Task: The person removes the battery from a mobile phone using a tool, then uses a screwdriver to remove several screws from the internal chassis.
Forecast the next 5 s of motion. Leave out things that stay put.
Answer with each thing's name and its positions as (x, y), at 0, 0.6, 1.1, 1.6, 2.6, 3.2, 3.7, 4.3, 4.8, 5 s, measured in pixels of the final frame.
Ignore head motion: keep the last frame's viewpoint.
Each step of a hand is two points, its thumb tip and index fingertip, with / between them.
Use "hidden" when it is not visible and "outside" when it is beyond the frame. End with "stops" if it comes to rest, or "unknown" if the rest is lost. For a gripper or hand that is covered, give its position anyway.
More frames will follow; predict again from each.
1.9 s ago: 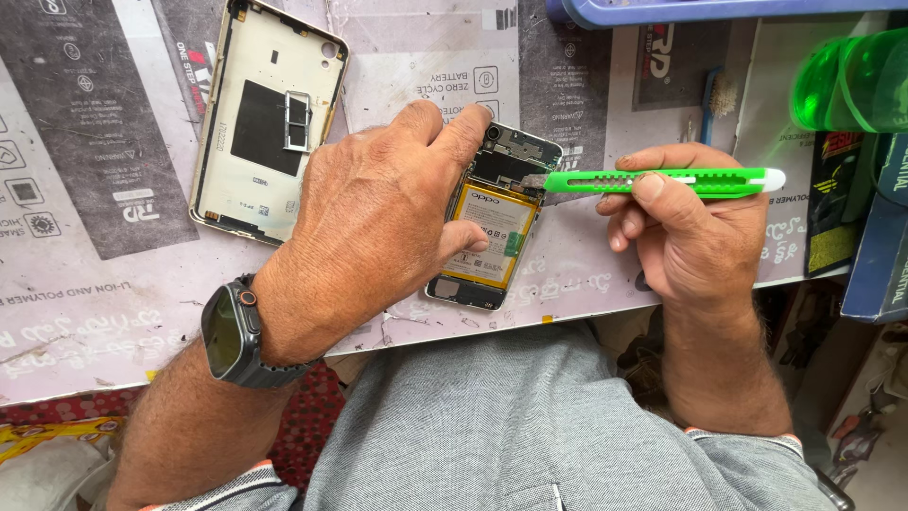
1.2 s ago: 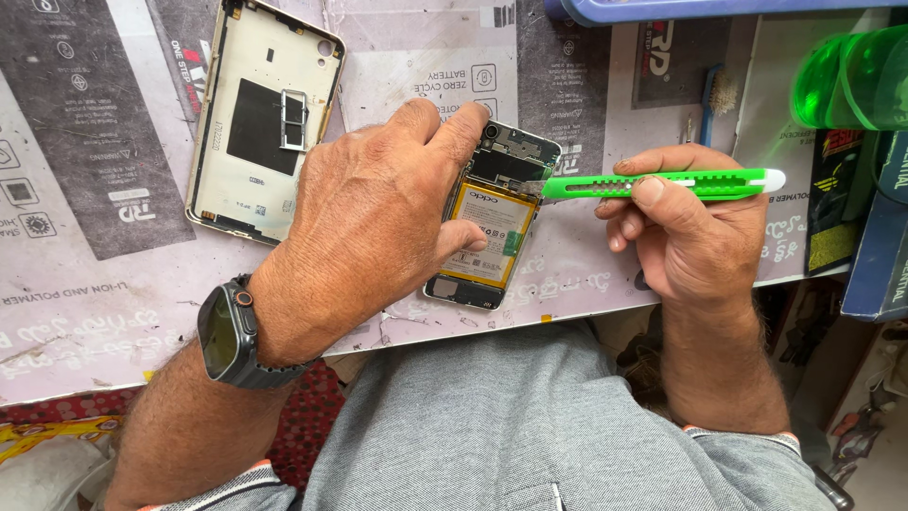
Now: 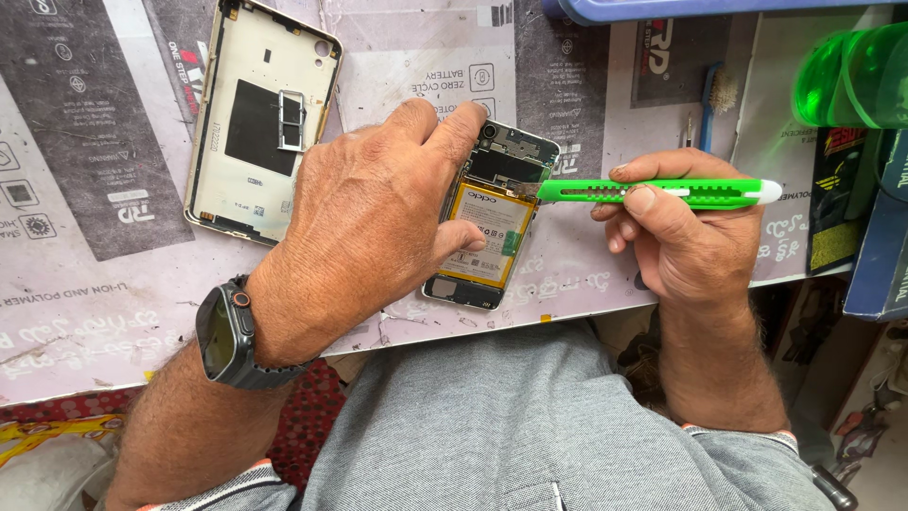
green utility knife: (654, 192) (655, 191) (709, 231) (625, 196) (624, 173) stops
left hand: (476, 241)/(474, 112) (480, 240)/(476, 109) (479, 240)/(474, 110) (475, 238)/(457, 118) (476, 235)/(461, 122) (472, 231)/(451, 130) (461, 217)/(444, 122) (459, 192)/(447, 119) (434, 153)/(447, 106) (410, 155)/(410, 114)
right hand: (644, 194)/(628, 182) (645, 192)/(629, 183) (695, 231)/(704, 195) (617, 212)/(610, 178) (610, 217)/(596, 191) (522, 208)/(512, 180) (513, 258)/(482, 254) (517, 271)/(489, 261) (517, 271)/(500, 252) (513, 279)/(502, 253)

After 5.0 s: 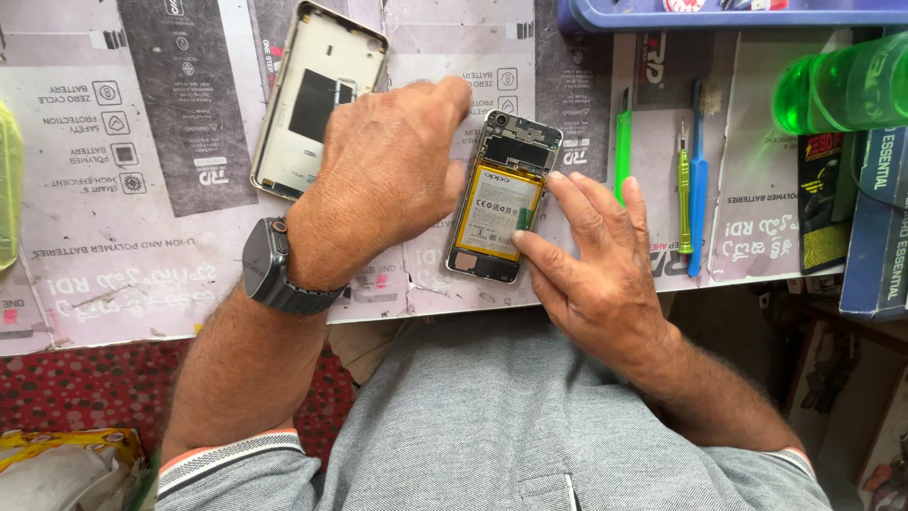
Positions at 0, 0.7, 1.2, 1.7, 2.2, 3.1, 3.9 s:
left hand: (447, 149)/(449, 117) (451, 141)/(464, 107) (465, 196)/(500, 93) (463, 194)/(499, 96) (461, 201)/(495, 96) (454, 206)/(500, 91) (460, 217)/(502, 98)
right hand: (532, 265)/(521, 237) (517, 263)/(510, 236) (520, 257)/(516, 228) (579, 236)/(594, 209) (587, 212)/(618, 165) (607, 191)/(595, 163) (602, 198)/(620, 175)

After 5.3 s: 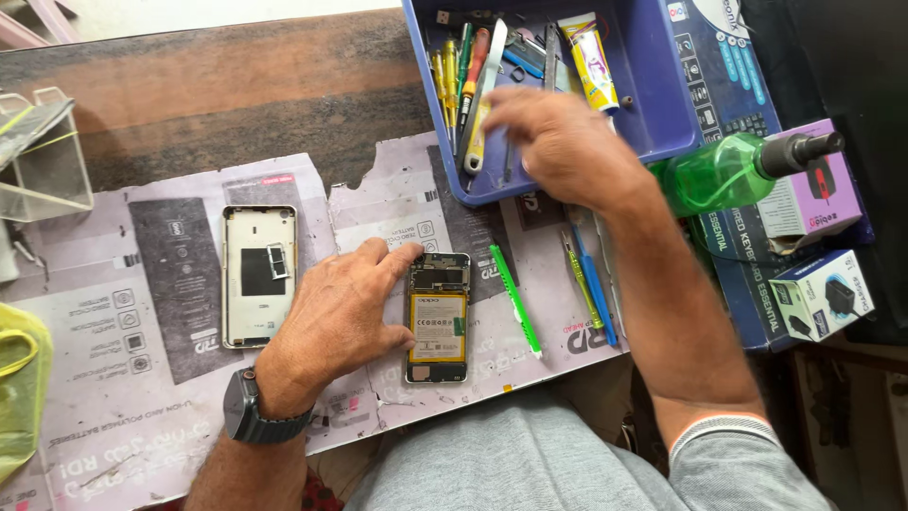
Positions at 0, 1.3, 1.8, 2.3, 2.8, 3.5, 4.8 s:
opened smartphone chassis: (437, 318) (437, 318) (437, 318) (437, 318) (441, 319) (440, 321) (436, 342)
flat metal pry tool: hidden hidden (545, 309) (477, 297) (436, 294) hidden hidden
left hand: (407, 339)/(420, 244) (406, 317)/(415, 247) (421, 310)/(401, 239) (426, 323)/(413, 301) (420, 331)/(394, 308) (424, 327)/(402, 313) (418, 329)/(395, 324)

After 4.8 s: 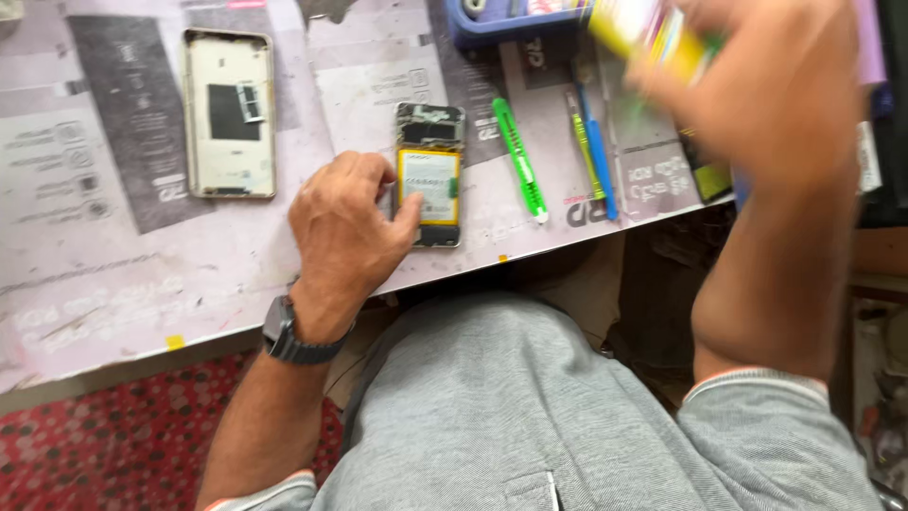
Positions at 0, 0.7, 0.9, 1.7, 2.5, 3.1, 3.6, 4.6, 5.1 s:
opened smartphone chassis: (428, 175) (428, 175) (428, 175) (413, 167) (418, 204) (408, 202) (406, 208) (400, 206) (408, 206)
yellow-edged phone battery: (427, 187) (427, 187) (427, 187) (398, 185) (428, 219) stops
flat metal pry tool: hidden (468, 215) (446, 218) hidden (497, 196) (468, 204) (461, 212) (512, 183) (508, 182)
left hand: (416, 195)/(391, 188) (420, 212)/(363, 142) (416, 227)/(358, 146) (400, 157)/(414, 138) (412, 192)/(438, 164) (408, 194)/(431, 166) (400, 193)/(429, 173) stops

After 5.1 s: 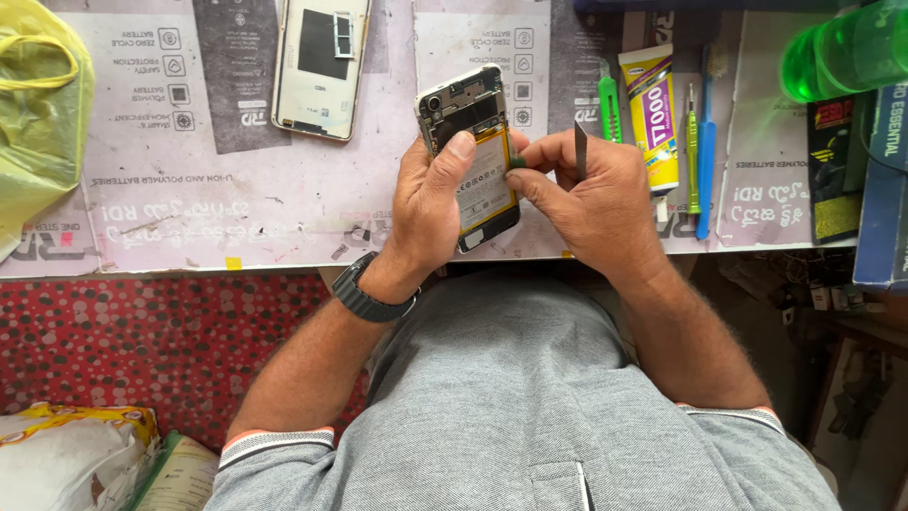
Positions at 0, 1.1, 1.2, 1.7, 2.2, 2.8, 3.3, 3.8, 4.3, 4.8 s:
opened smartphone chassis: (471, 158) (476, 162) (476, 162) (475, 163) (462, 154) (468, 154) (483, 149) (488, 137) (479, 156) (484, 161)
yellow-edged phone battery: (480, 180) (485, 189) (485, 187) (482, 188) (481, 177) (495, 170) (522, 151) (583, 139) (681, 107) (546, 132)
flat metal pry tool: (580, 156) (542, 182) (542, 181) (541, 188) (573, 166) (617, 136) (643, 142) (733, 138) (844, 144) (688, 118)
left hand: (462, 138)/(502, 128) (421, 139)/(509, 101) (421, 138)/(510, 100) (419, 139)/(509, 103) (395, 118)/(491, 86) (398, 106)/(486, 82) (449, 81)/(483, 81) (466, 63)/(487, 91) (482, 88)/(454, 108) (537, 146)/(538, 116)
right hand: (510, 178)/(520, 162) (513, 174)/(530, 177) (512, 173)/(529, 175) (512, 174)/(526, 172) (528, 183)/(539, 182) (530, 171)/(537, 132) (560, 171)/(555, 140) (626, 158)/(623, 129) (697, 148)/(709, 119) (593, 150)/(591, 132)

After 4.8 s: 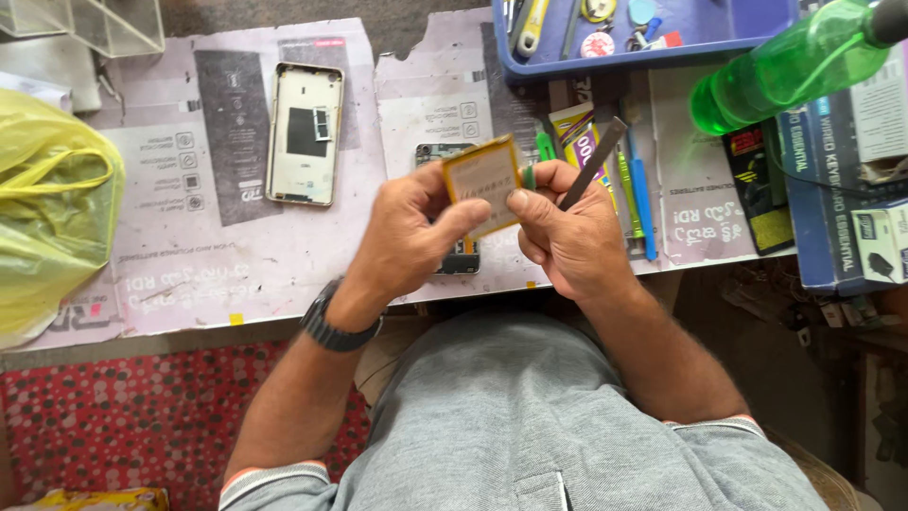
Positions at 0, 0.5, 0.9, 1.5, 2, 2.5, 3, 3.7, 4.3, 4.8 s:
yellow-edged phone battery: (484, 187) (467, 188) (457, 179) (444, 210) (469, 183) (469, 186) (464, 219) (286, 167) (302, 172) (289, 163)
flat metal pry tool: (592, 165) (598, 147) (604, 151) (540, 164) (571, 140) (579, 156) (589, 179) (547, 175) (579, 180) (518, 185)
left hand: (474, 198)/(476, 176) (467, 197)/(472, 178) (455, 180)/(469, 160) (440, 191)/(476, 208) (435, 181)/(444, 170) (447, 199)/(434, 196) (436, 202)/(456, 193) (258, 166)/(249, 169) (297, 168)/(265, 176) (329, 185)/(277, 158)
right hand: (523, 197)/(522, 183) (528, 180)/(531, 176) (530, 178)/(523, 179) (469, 203)/(470, 181) (501, 179)/(490, 155) (495, 189)/(499, 169) (501, 205)/(505, 187) (474, 198)/(484, 167) (510, 198)/(510, 170) (525, 210)/(523, 200)

